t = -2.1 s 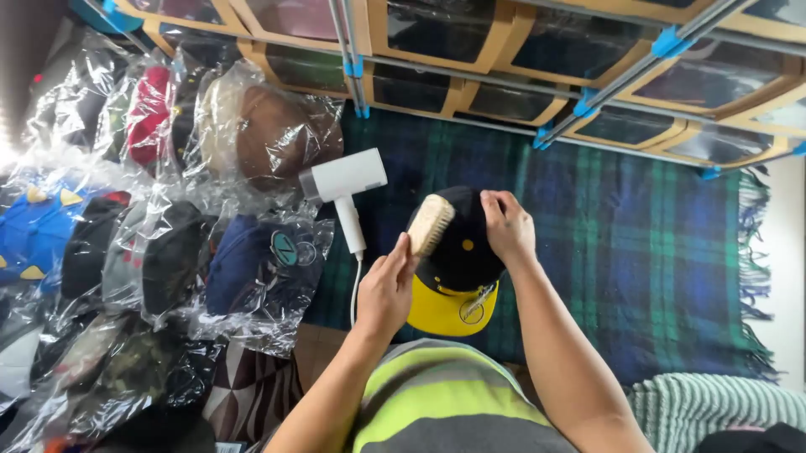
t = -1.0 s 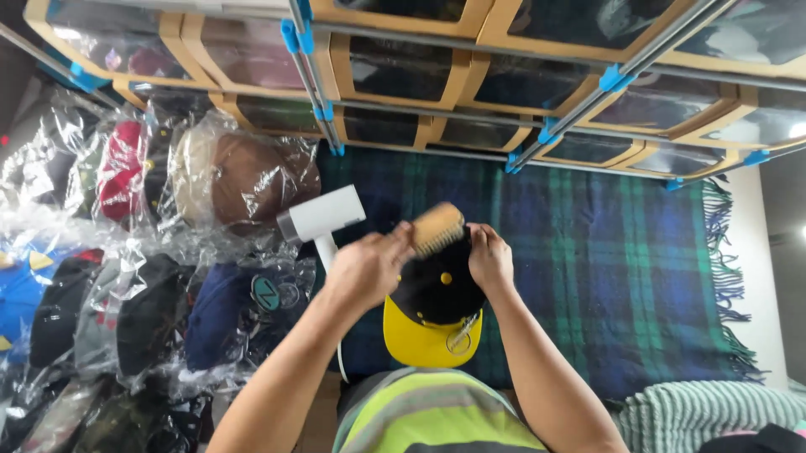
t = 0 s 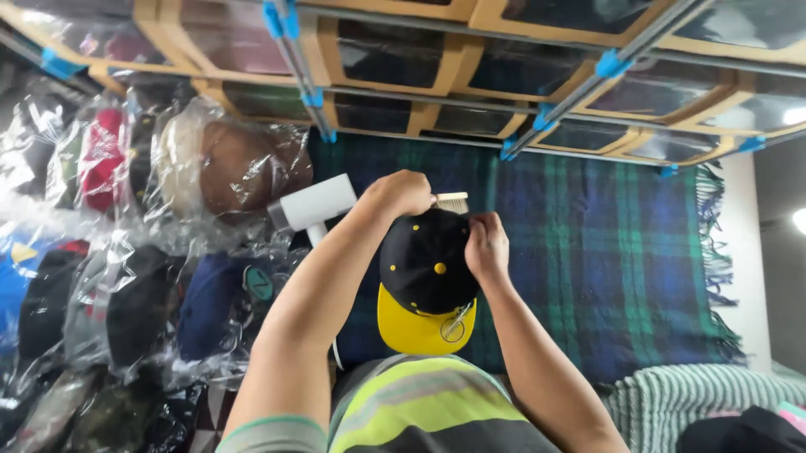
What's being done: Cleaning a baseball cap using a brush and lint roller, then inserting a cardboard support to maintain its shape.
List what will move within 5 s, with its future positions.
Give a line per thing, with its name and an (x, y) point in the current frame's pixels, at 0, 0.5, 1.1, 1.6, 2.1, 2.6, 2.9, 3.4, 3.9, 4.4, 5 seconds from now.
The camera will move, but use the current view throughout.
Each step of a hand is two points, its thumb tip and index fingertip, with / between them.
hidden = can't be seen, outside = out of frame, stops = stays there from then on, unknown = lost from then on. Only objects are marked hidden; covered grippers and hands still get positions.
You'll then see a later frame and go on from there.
wooden brush: (447, 201) (427, 214) (473, 220) (445, 199) (410, 200) (395, 205) (438, 193) (417, 218) (390, 239) (368, 270) (376, 285)
left hand: (431, 195)/(426, 197) (401, 229)/(406, 208) (444, 232)/(453, 212) (424, 200)/(422, 198) (390, 212)/(389, 211) (374, 221)/(380, 208) (418, 204)/(419, 208) (392, 244)/(389, 226) (383, 267)/(373, 244) (366, 297)/(355, 280) (380, 318)/(370, 295)
right hand: (479, 223)/(474, 220) (487, 224)/(478, 218) (502, 229)/(495, 224) (507, 224)/(504, 218) (475, 216)/(469, 212) (495, 221)/(488, 213) (493, 220)/(486, 215) (472, 219)/(461, 206) (470, 210)/(461, 210) stops

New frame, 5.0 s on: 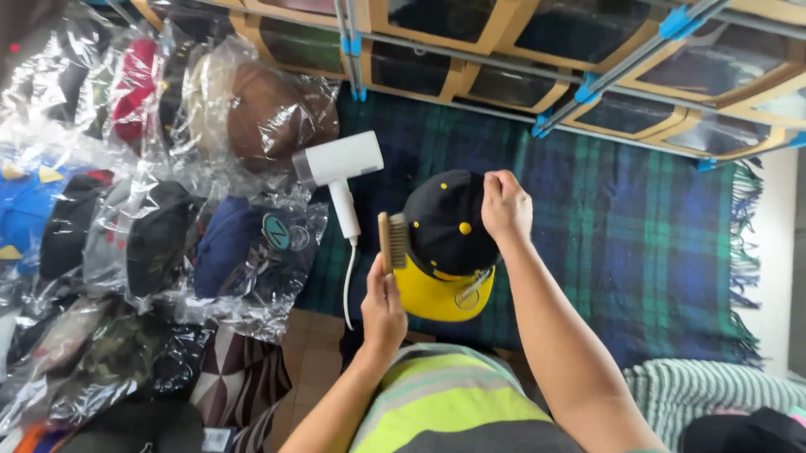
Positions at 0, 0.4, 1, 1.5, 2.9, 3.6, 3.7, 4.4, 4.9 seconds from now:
wooden brush: (389, 244) (447, 256) (422, 278) (413, 271) (394, 219) (438, 204) (394, 188) (446, 206) (403, 175)
left hand: (391, 277)/(382, 255) (420, 286)/(410, 261) (384, 273)/(386, 271) (393, 250)/(391, 253) (370, 242)/(361, 233) (401, 227)/(407, 207) (381, 213)/(378, 195) (418, 242)/(423, 204) (379, 200)/(388, 174)

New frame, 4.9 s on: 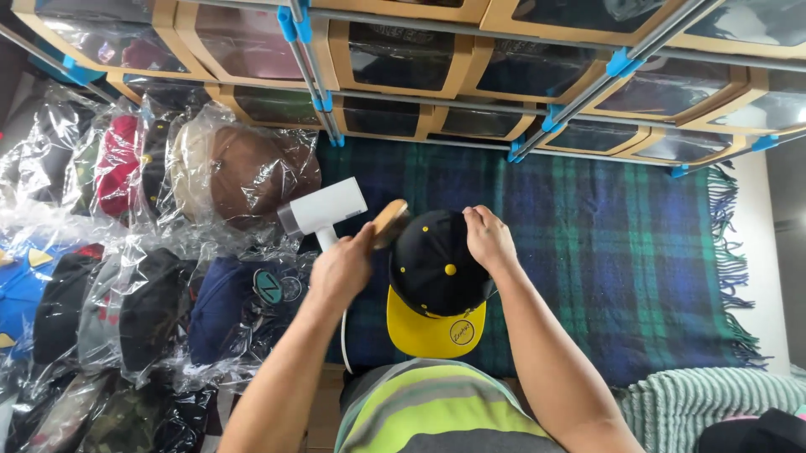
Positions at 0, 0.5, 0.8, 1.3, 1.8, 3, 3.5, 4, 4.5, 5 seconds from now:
wooden brush: (387, 223) (390, 227) (447, 214) (447, 209) (428, 209) (385, 284) (390, 322) (404, 346) (486, 342) (517, 332)
left hand: (365, 250)/(372, 223) (372, 233)/(376, 231) (420, 227)/(428, 216) (421, 222)/(425, 223) (402, 235)/(409, 209) (384, 314)/(380, 293) (404, 353)/(400, 352) (360, 325)/(395, 321) (391, 322)/(398, 321) (391, 325)/(397, 323)
right hand: (472, 223)/(469, 221) (476, 208)/(471, 213) (485, 216)/(476, 214) (481, 217)/(479, 213) (485, 217)/(476, 214) (482, 211)/(478, 215) (414, 379)/(411, 350) (423, 375)/(430, 365) (513, 368)/(516, 359) (538, 355)/(541, 350)

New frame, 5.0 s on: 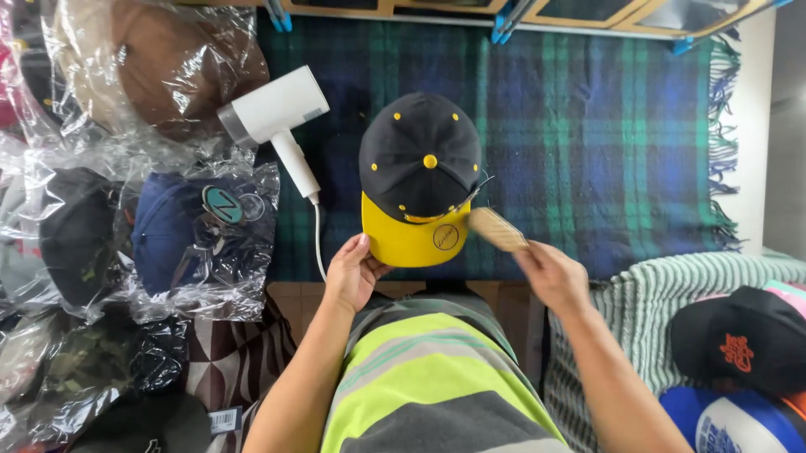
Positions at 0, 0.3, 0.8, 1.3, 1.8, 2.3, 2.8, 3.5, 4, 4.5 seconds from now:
wooden brush: (500, 233) (435, 251) (508, 211) (472, 235) (481, 257) (412, 246) (389, 243) (404, 259) (396, 250) (354, 222)
left hand: (365, 236)/(372, 234) (364, 236)/(372, 235) (362, 233)/(370, 231) (360, 234)/(369, 232) (349, 256)/(359, 261) (399, 261)/(396, 235) (383, 261)/(367, 246) (388, 270)/(387, 252) (382, 261)/(380, 247) (338, 240)/(331, 223)
right hand: (522, 253)/(525, 248) (463, 263)/(467, 258) (528, 228)/(533, 222) (495, 251)/(500, 248) (504, 276)/(506, 271) (432, 282)/(427, 283) (467, 225)/(458, 232) (460, 230)/(457, 233) stops

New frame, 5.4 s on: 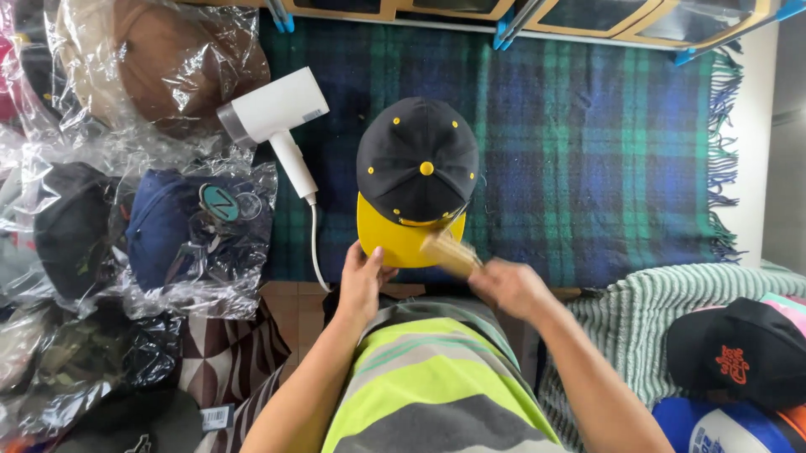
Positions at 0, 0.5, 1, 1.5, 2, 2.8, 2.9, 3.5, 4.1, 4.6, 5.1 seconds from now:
black cap with yellow brim: (416, 181) (416, 183) (416, 183) (416, 181) (416, 183) (416, 186) (416, 187) (417, 188) (419, 145) (427, 76) (434, 65)
wooden brush: (453, 257) (416, 231) (476, 209) (409, 224) (533, 143) (486, 166) (514, 167) (523, 192) stops
left hand: (382, 247)/(369, 237) (381, 245)/(379, 240) (379, 245)/(378, 239) (379, 245)/(379, 239) (380, 245)/(379, 241) (352, 142)/(363, 124) (354, 149)/(361, 134) (348, 156)/(357, 146) (355, 98)/(363, 89) (363, 39)/(371, 43) (365, 69)/(372, 79)
right hand: (471, 276)/(490, 285) (442, 259)/(443, 253) (471, 253)/(477, 251) (431, 252)/(446, 249) (544, 190)/(545, 192) (515, 189)/(499, 190) (514, 191)/(517, 196) (491, 179)/(497, 167) (491, 110)/(458, 114) (489, 50)/(476, 53) (522, 26)/(509, 48)

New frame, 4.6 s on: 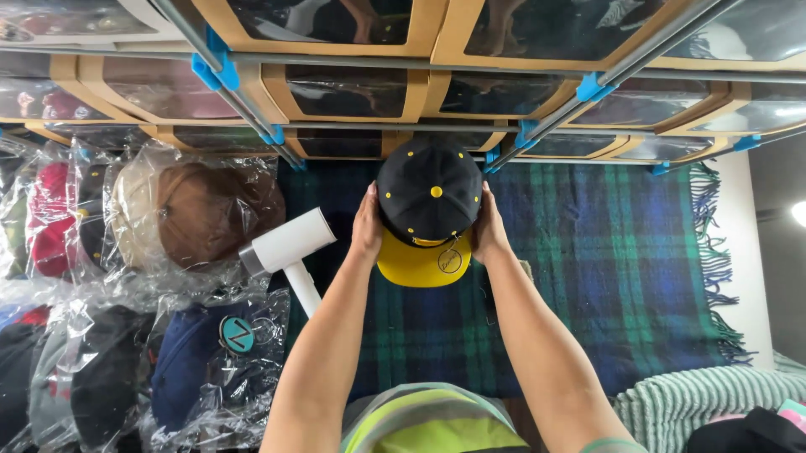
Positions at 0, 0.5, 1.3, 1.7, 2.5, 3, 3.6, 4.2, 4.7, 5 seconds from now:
black cap with yellow brim: (428, 209) (432, 212) (419, 329) (416, 328) (415, 332) (401, 331) (405, 332) (403, 331) (421, 349) (433, 331)
wooden brush: (526, 269) (526, 269) (526, 269) (526, 269) (526, 269) (526, 269) hidden hidden (561, 259) (446, 283)
white cardboard cap insert: hidden hidden (420, 332) (408, 322) (415, 319) (439, 329) (470, 254) (437, 240) stops
left hand: (370, 185)/(377, 181) (373, 213)/(379, 218) (394, 354)/(384, 339) (378, 350)/(375, 343) (379, 349)/(374, 342) (375, 349)/(369, 338) (368, 351)/(364, 343) (368, 355)/(357, 342) (388, 354)/(379, 340) (409, 344)/(399, 327)
right hand: (482, 187)/(470, 183) (508, 183)/(498, 197) (436, 280)/(438, 299) (416, 319)/(412, 300) (399, 304)/(406, 285) (441, 309)/(446, 297) (488, 191)/(492, 167) (518, 244)/(527, 237) (548, 319)/(565, 315) (467, 333)/(472, 316)

